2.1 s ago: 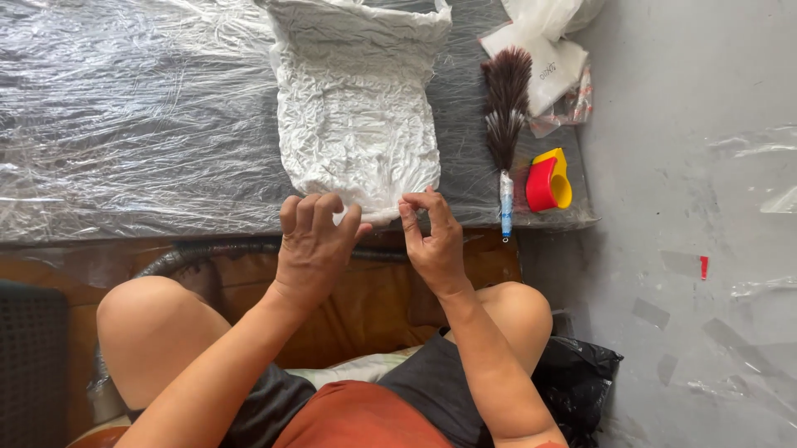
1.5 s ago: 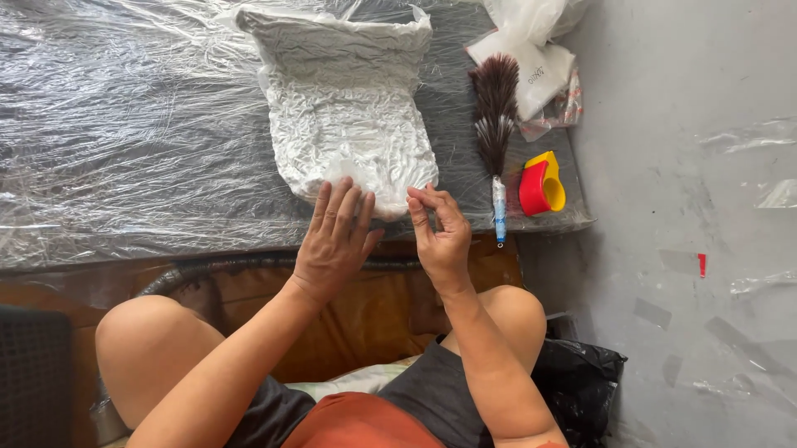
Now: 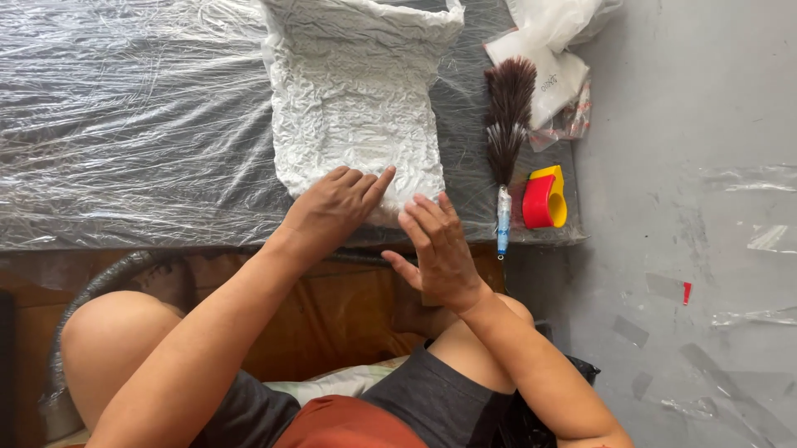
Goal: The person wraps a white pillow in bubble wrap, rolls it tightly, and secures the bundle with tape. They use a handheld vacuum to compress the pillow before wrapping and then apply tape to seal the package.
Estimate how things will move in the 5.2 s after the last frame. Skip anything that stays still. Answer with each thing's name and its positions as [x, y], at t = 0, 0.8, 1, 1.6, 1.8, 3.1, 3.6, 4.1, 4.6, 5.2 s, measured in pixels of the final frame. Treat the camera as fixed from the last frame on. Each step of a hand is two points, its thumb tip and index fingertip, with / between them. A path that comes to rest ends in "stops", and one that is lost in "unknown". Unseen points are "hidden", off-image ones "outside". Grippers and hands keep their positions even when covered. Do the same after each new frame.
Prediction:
white pillow in clear plastic bag: [357, 106] [351, 84] [350, 78] [352, 82] [355, 82] [357, 81] [354, 165] [353, 162] [355, 143] [351, 139]
left hand: [360, 204]/[385, 172] [369, 203]/[365, 118] [367, 196]/[360, 104] [360, 194]/[377, 128] [367, 189]/[374, 127] [345, 169]/[364, 100] [351, 255]/[362, 184] [361, 245]/[349, 180] [381, 188]/[372, 143] [365, 139]/[354, 144]
right hand: [382, 249]/[400, 214] [368, 193]/[374, 134] [368, 189]/[368, 140] [372, 162]/[366, 141] [373, 151]/[384, 111] [372, 174]/[385, 111] [378, 260]/[388, 195] [381, 241]/[381, 198] [384, 199]/[375, 178] [368, 179]/[378, 140]

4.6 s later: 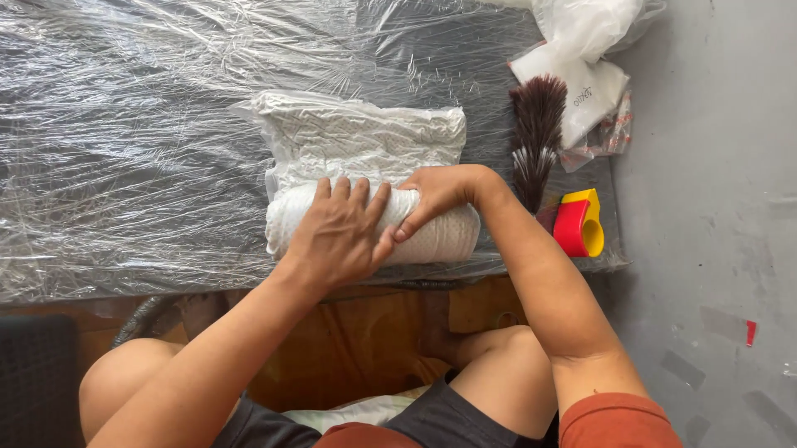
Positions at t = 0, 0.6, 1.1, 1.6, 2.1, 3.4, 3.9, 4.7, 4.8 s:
white pillow in clear plastic bag: [369, 187] [365, 184] [361, 166] [367, 163] [369, 153] [375, 134] [373, 141] [374, 185] [374, 192]
left hand: [395, 235]/[386, 186] [377, 186]/[369, 186] [380, 161]/[367, 180] [380, 133]/[366, 151] [385, 101]/[369, 93] [378, 83]/[359, 95] [371, 87]/[360, 99] [397, 244]/[375, 132] [393, 256]/[377, 145]
right hand: [399, 244]/[391, 216] [380, 228]/[394, 180] [365, 242]/[380, 154] [374, 202]/[392, 139] [389, 114]/[407, 138] [371, 79]/[379, 93] [372, 80]/[383, 107] [397, 177]/[414, 162] [396, 190]/[413, 171]

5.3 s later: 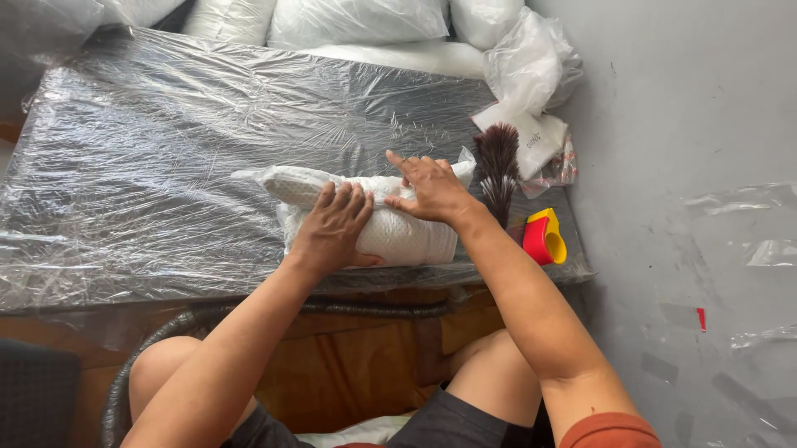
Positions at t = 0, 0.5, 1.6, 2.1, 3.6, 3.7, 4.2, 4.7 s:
white pillow in clear plastic bag: [370, 217] [366, 217] [381, 194] stops
left hand: [379, 269]/[370, 195] [378, 268]/[369, 200] [381, 249]/[388, 181] [386, 242]/[398, 188] [392, 236]/[405, 189] [390, 237]/[409, 189] [393, 232]/[408, 193] [392, 225]/[408, 193]
right hand: [385, 200]/[389, 166] [377, 235]/[390, 183] [394, 243]/[400, 181] [392, 239]/[401, 182] [394, 230]/[410, 175] [395, 230]/[410, 175] [398, 237]/[413, 175] [536, 226]/[562, 224]

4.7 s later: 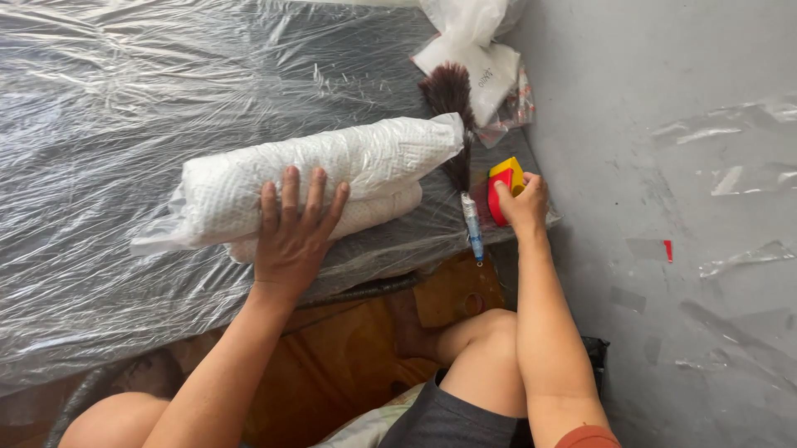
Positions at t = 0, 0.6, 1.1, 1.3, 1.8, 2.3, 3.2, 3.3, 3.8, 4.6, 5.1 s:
red and yellow tape dispenser: [506, 192] [544, 165] [426, 171] [388, 169] [362, 175] [364, 175] [356, 182] [355, 185] [371, 253] [386, 263] [381, 281]
left hand: [336, 223]/[347, 185] [329, 220]/[348, 189] [324, 222]/[346, 192] [325, 221]/[346, 191] [326, 220]/[343, 193] [333, 226]/[344, 191] [325, 216]/[322, 181] [325, 215]/[321, 180] [338, 224]/[321, 176] [336, 220]/[323, 173] [323, 209]/[321, 176]
right hand: [498, 184]/[524, 176] [526, 177]/[537, 187] [461, 155]/[437, 171] [412, 143]/[394, 159] [364, 148]/[364, 164] [368, 150]/[366, 160] [356, 170]/[355, 184] [357, 175]/[355, 189] [371, 263]/[366, 273] [402, 276]/[380, 303] [390, 303]/[372, 316]

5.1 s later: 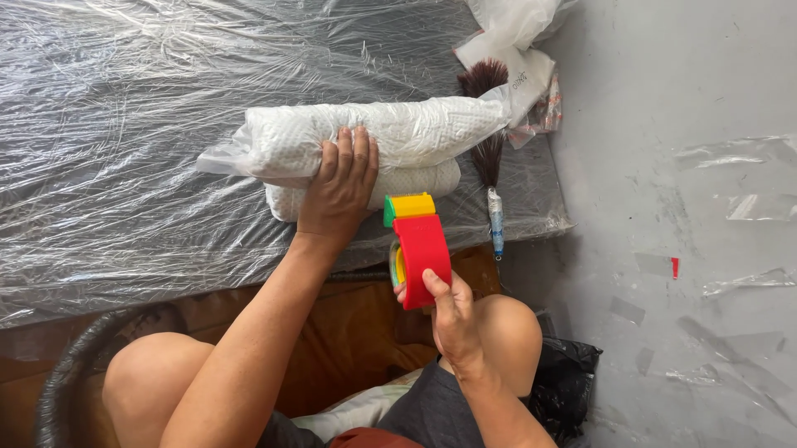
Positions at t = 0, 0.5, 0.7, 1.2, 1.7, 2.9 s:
white pillow in clear plastic bag: [362, 152] [367, 153] [372, 164] [378, 184] stops
red and yellow tape dispenser: [417, 251] [410, 266] [411, 277] [411, 285] [411, 288] [419, 280]
left hand: [369, 174]/[373, 141] [368, 176]/[375, 149] [373, 187]/[383, 164] [377, 220]/[407, 201] [381, 239]/[408, 210] [386, 222]/[407, 198]
right hand: [430, 271]/[408, 282] [421, 282]/[403, 296] [420, 289]/[405, 303] [416, 294]/[404, 308] [412, 295]/[403, 309] [420, 276]/[413, 291]

